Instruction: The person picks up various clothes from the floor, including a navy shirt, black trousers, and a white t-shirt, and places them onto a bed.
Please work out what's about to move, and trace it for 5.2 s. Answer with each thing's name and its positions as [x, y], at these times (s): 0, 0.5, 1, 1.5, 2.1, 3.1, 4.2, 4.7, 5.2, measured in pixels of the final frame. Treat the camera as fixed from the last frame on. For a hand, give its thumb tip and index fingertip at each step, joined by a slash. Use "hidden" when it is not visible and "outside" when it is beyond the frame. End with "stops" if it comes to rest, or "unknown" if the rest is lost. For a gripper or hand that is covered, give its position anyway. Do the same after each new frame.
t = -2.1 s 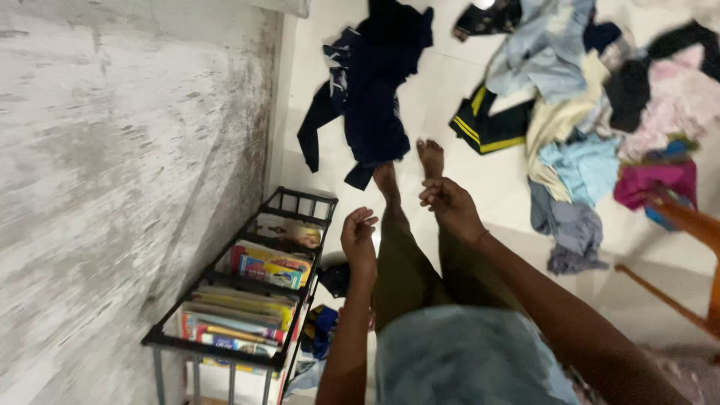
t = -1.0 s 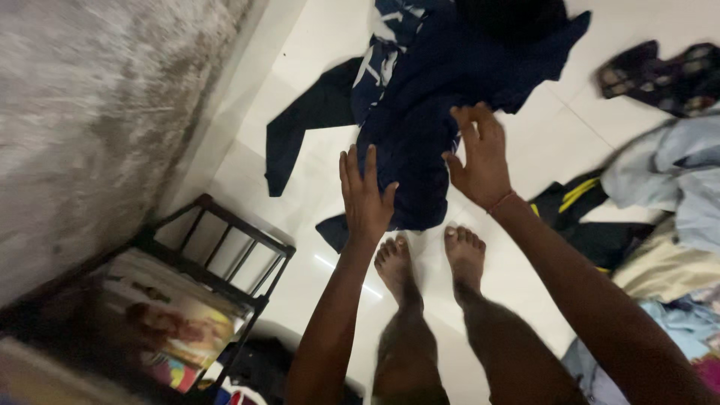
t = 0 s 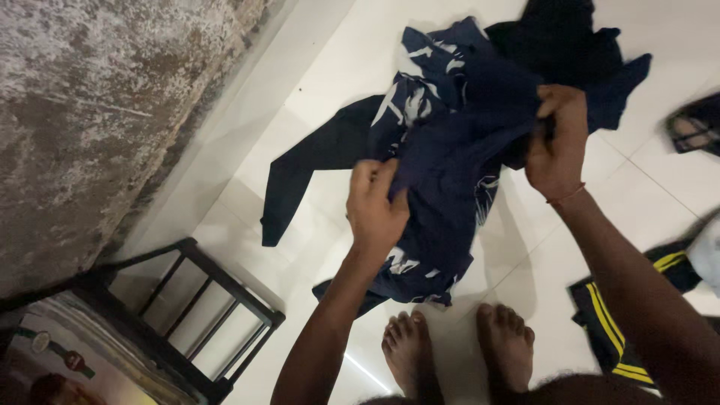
navy shirt: [467, 146] [468, 149] [419, 163] [444, 168] [453, 139] hidden hidden hidden hidden
left hand: [402, 189]/[394, 160] [426, 178]/[402, 120] [373, 163]/[385, 136] [385, 164]/[406, 150] [357, 140]/[387, 120] unknown
right hand: [547, 125]/[545, 115] [522, 140]/[513, 91] [465, 193]/[470, 121] [495, 146]/[471, 129] [497, 124]/[474, 107] unknown

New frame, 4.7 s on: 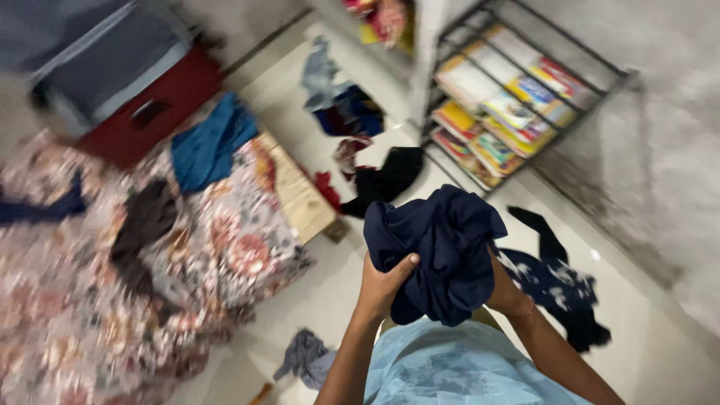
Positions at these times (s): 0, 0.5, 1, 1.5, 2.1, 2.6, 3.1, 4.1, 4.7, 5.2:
navy shirt: [436, 253] [327, 273] [235, 281] [159, 338] [111, 354] [71, 351] [41, 333] [6, 282] stops
dark gray-brown garment: [143, 231] [143, 231] [143, 231] [143, 231] [143, 231] [143, 231] [143, 231] [143, 231] [143, 231] [167, 223]
left hand: [418, 256]/[406, 230] [249, 314]/[245, 294] [115, 346]/[111, 335] outside outside outside outside outside [120, 282]/[100, 266] [157, 273]/[156, 268]
right hand: [455, 282]/[457, 229] [314, 279]/[301, 247] [185, 278]/[181, 269] [84, 346]/[94, 344] [34, 343]/[48, 349] outside/[5, 347] outside [33, 304]/[58, 283] [135, 247]/[125, 220] [165, 250]/[165, 233]

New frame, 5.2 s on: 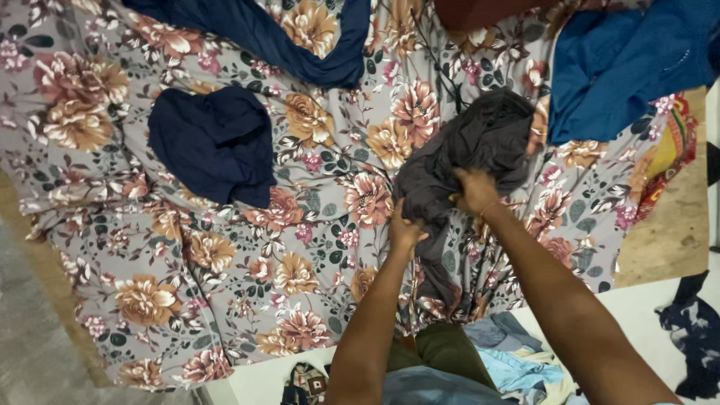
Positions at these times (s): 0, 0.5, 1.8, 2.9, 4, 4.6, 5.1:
dark gray-brown garment: [464, 158] [447, 178] [232, 169] stops
dark blue leggings: [259, 32] [259, 32] [259, 32] [217, 138] [228, 138] stops
left hand: [424, 221]/[403, 200] [412, 219]/[408, 206] [260, 185]/[248, 165] [161, 207]/[166, 174] outside/[345, 381] outside outside
right hand: [454, 201]/[453, 170] [433, 225]/[436, 212] [308, 120]/[300, 96] [233, 272]/[208, 220] outside outside outside

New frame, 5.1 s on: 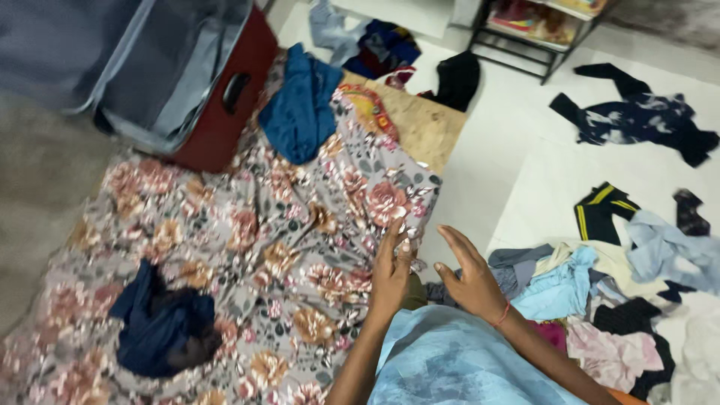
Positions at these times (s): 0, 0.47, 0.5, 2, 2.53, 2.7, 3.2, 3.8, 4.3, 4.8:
left hand: [409, 243]/[399, 217] [450, 166]/[448, 145] [454, 159]/[453, 139] outside outside outside [485, 5]/[465, 17] [457, 81]/[447, 94] [446, 102]/[431, 123] [447, 107]/[437, 115]
right hand: [437, 266]/[440, 227] [475, 193]/[491, 155] [479, 187]/[497, 150] outside outside outside outside [473, 64]/[467, 49] [471, 81]/[474, 59] [461, 86]/[466, 79]

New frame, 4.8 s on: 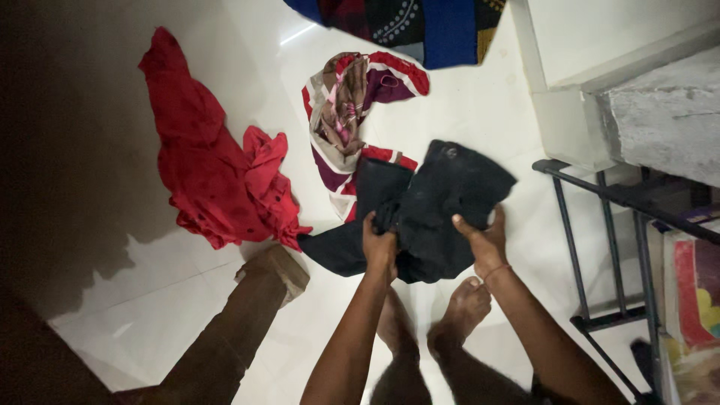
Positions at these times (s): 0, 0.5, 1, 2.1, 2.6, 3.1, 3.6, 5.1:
black trousers: [425, 219] [449, 264] outside hidden hidden hidden hidden hidden
left hand: [395, 227]/[376, 210] [408, 289]/[392, 258] outside/[371, 394] unknown
right hand: [454, 220]/[487, 200] [484, 281]/[501, 249] outside unknown

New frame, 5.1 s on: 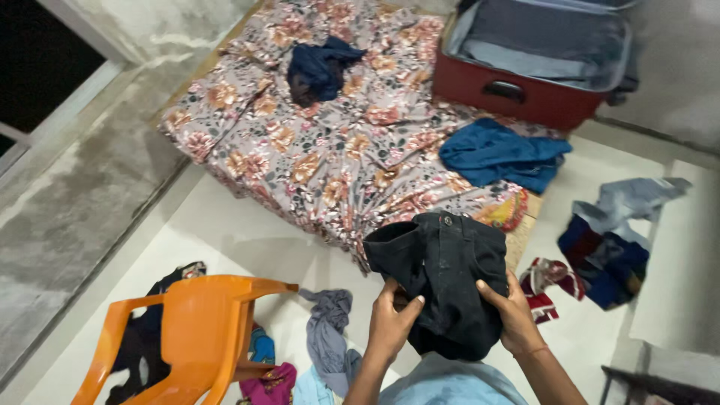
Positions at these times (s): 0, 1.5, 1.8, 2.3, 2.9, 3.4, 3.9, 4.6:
black trousers: [447, 281] [298, 175] [295, 152] [285, 131] [259, 102] [285, 35] stops
left hand: [422, 299]/[412, 285] [243, 154]/[240, 153] [241, 122]/[239, 120] [235, 93]/[240, 90] [222, 61]/[228, 57] [223, 6]/outside [227, 78]/[240, 74] [218, 95]/[232, 90]
right hand: [478, 283]/[485, 261] [291, 151]/[304, 144] [289, 123]/[301, 121] [274, 96]/[292, 96] [241, 70]/[261, 75] [245, 25]/[270, 24] [233, 95]/[251, 91] [235, 118]/[254, 112]

